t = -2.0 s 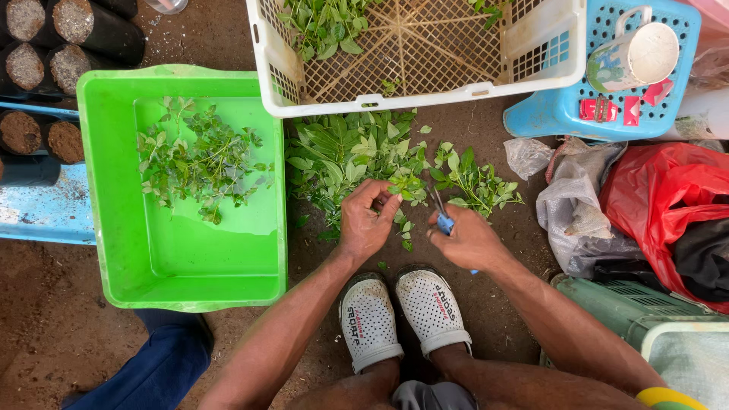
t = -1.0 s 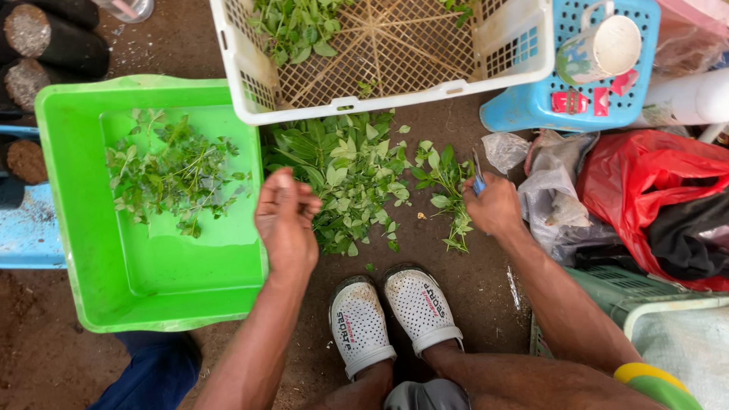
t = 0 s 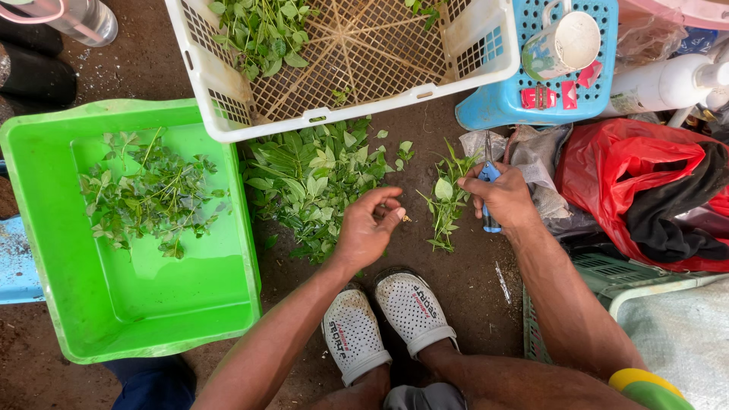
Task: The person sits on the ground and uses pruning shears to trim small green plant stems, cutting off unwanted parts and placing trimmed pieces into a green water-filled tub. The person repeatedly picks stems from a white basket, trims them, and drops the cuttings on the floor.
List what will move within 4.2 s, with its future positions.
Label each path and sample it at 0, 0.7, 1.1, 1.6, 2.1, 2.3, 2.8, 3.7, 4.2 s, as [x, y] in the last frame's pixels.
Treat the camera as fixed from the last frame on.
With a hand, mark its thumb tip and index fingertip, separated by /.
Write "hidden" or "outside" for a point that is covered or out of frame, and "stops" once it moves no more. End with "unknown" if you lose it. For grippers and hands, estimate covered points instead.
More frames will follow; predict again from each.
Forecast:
blue-handled pruning shears: [489, 177] [486, 178] [458, 198] [498, 184] [441, 204] [425, 209] [416, 221] [408, 231] [411, 224]
long leafy green sprig: hidden [411, 202] [411, 198] [393, 184] [383, 179] [377, 185] [378, 201] [374, 204] [372, 203]
left hand: [401, 215]/[401, 195] [392, 205]/[393, 201] [396, 204]/[396, 202] [375, 197]/[378, 196] [367, 197]/[374, 196] [361, 198]/[367, 196] [364, 215]/[369, 213] [358, 215]/[364, 213] [350, 212]/[355, 213]
right hand: [461, 182]/[469, 181] [468, 185]/[479, 179] [436, 205]/[441, 198] [474, 179]/[480, 180] [432, 210]/[431, 197] [413, 216]/[421, 210] [401, 231]/[409, 227] [397, 241]/[401, 235] [402, 234]/[407, 222]

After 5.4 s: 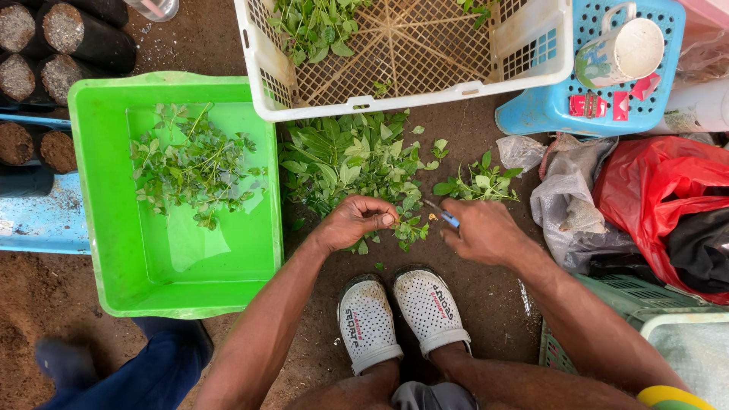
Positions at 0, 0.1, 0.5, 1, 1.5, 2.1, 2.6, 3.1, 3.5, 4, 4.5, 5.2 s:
blue-handled pruning shears: [449, 219] [442, 224] [468, 200] [485, 207] [427, 230] [427, 229] [497, 191] [520, 197] [550, 209] [496, 228] [465, 219] [462, 211]
long leafy green sprig: [408, 230] [411, 231] [400, 205] [371, 193] [398, 201] [397, 204] [301, 159] hidden hidden hidden hidden hidden
dark-leaved green sprig: hidden hidden hidden hidden hidden hidden hidden hidden hidden [474, 210] [444, 196] [415, 192]
left hand: [391, 221]/[397, 219] [393, 221]/[399, 219] [381, 210]/[386, 206] [345, 188]/[348, 183] [383, 193]/[390, 192] [388, 197]/[395, 198] [315, 189]/[318, 183] [344, 191]/[360, 171] [409, 213]/[411, 203] [468, 240]/[470, 211] [439, 211]/[432, 203] [410, 205]/[403, 198]
right hand: [445, 234]/[451, 218] [439, 240]/[443, 223] [459, 213]/[464, 203] [471, 218]/[470, 215] [411, 219]/[409, 240] [410, 220]/[413, 240] [478, 188]/[474, 192] [512, 207]/[525, 202] [524, 214]/[528, 212] [477, 231]/[462, 221] [444, 224]/[440, 214] [451, 221]/[453, 210]

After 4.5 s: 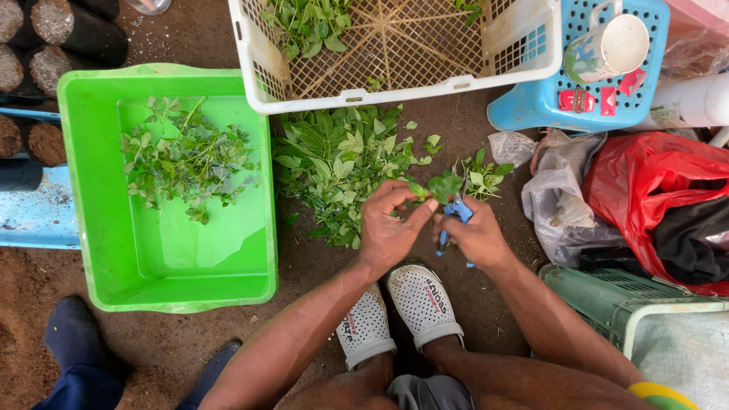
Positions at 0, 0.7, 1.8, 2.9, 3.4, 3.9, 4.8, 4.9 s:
blue-handled pruning shears: [458, 213] [455, 205] [449, 190] [436, 223] [440, 218] [439, 220] [433, 214] [433, 213]
dark-leaved green sprig: [436, 189] [408, 186] [396, 199] [400, 190] stops
left hand: [432, 204]/[425, 195] [403, 199]/[396, 192] [376, 190]/[395, 174] [406, 193]/[409, 180] [399, 187]/[407, 178] [387, 182]/[404, 182] stops
right hand: [436, 217]/[433, 208] [443, 214]/[446, 203] [425, 195]/[425, 195] [425, 214]/[424, 233] [429, 212]/[428, 228] [424, 227]/[427, 232] [423, 217]/[425, 221] [424, 218]/[424, 220]

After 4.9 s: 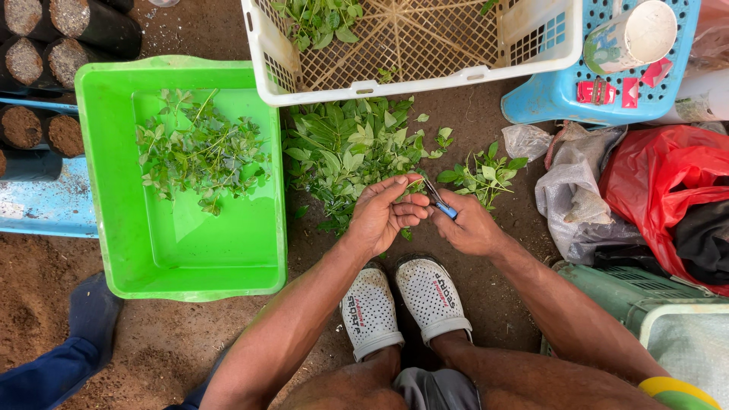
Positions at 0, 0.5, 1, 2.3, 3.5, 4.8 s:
blue-handled pruning shears: [443, 207] [443, 208] [443, 208] [524, 173] [466, 195] [463, 206]
large-leaved green sprig: hidden hidden hidden hidden [431, 151] [424, 180]
left hand: [400, 179]/[418, 178] [396, 178]/[415, 176] [401, 181]/[417, 179] [195, 195]/[258, 157] [436, 190]/[434, 184] [396, 183]/[397, 174]
right hand: [434, 212]/[434, 215] [429, 214]/[428, 217] [427, 214]/[431, 221] [508, 178]/[509, 172] [443, 199]/[441, 191] [454, 227]/[451, 206]

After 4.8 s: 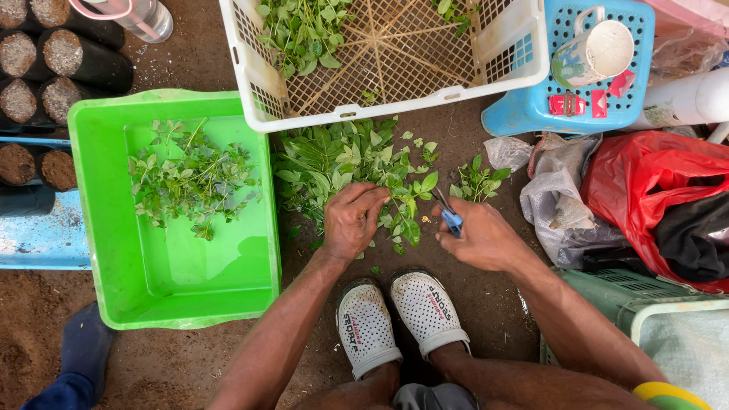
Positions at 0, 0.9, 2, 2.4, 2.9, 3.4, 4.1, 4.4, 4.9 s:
blue-handled pruning shears: [451, 218] [451, 207] [438, 210] [439, 216] [471, 194] [501, 192] [480, 194] [457, 214] [477, 205]
large-leaved green sprig: [411, 195] [411, 190] [418, 218] [419, 223] [379, 213] hidden hidden hidden hidden
thin small-leaved sprig: hidden hidden hidden hidden hidden hidden [453, 189] [441, 192] [432, 192]
left hand: [385, 199]/[385, 191] [385, 204]/[384, 197] [395, 224]/[398, 217] [395, 225]/[399, 219] [379, 206]/[379, 199] [269, 188]/[278, 170] [414, 200]/[410, 187] [434, 199]/[427, 182] [425, 198]/[425, 177]
right hand: [444, 239]/[439, 218] [455, 216]/[463, 208] [448, 216]/[446, 203] [450, 222]/[445, 208] [463, 204]/[468, 196] [490, 201]/[489, 197] [463, 196]/[470, 191] [441, 211]/[449, 203] [455, 207]/[453, 194]

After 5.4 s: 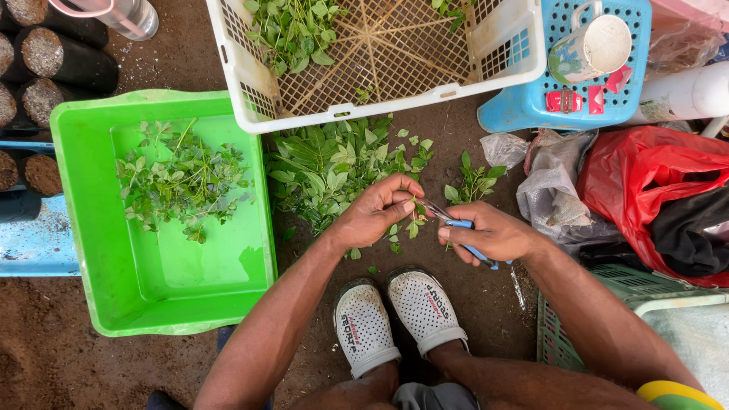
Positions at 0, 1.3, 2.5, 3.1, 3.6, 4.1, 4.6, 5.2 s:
blue-handled pruning shears: [458, 228] [456, 222] [446, 223] [444, 238] [498, 197] [503, 208] [461, 213] [442, 208]
thin small-leaved sprig: [416, 215] [399, 211] [394, 194] [380, 201] hidden hidden hidden hidden
left hand: [413, 205]/[421, 195] [398, 199]/[413, 185] [375, 186]/[378, 179] [370, 197]/[373, 186] [246, 202]/[300, 174] [425, 229]/[424, 226] [426, 231]/[414, 220] [418, 225]/[413, 223]
right hand: [443, 233]/[449, 245] [441, 224]/[443, 234] [434, 236]/[437, 227] [433, 251]/[443, 240] [477, 205]/[482, 203] [485, 223]/[488, 219] [447, 227]/[452, 219] [432, 222]/[436, 215]

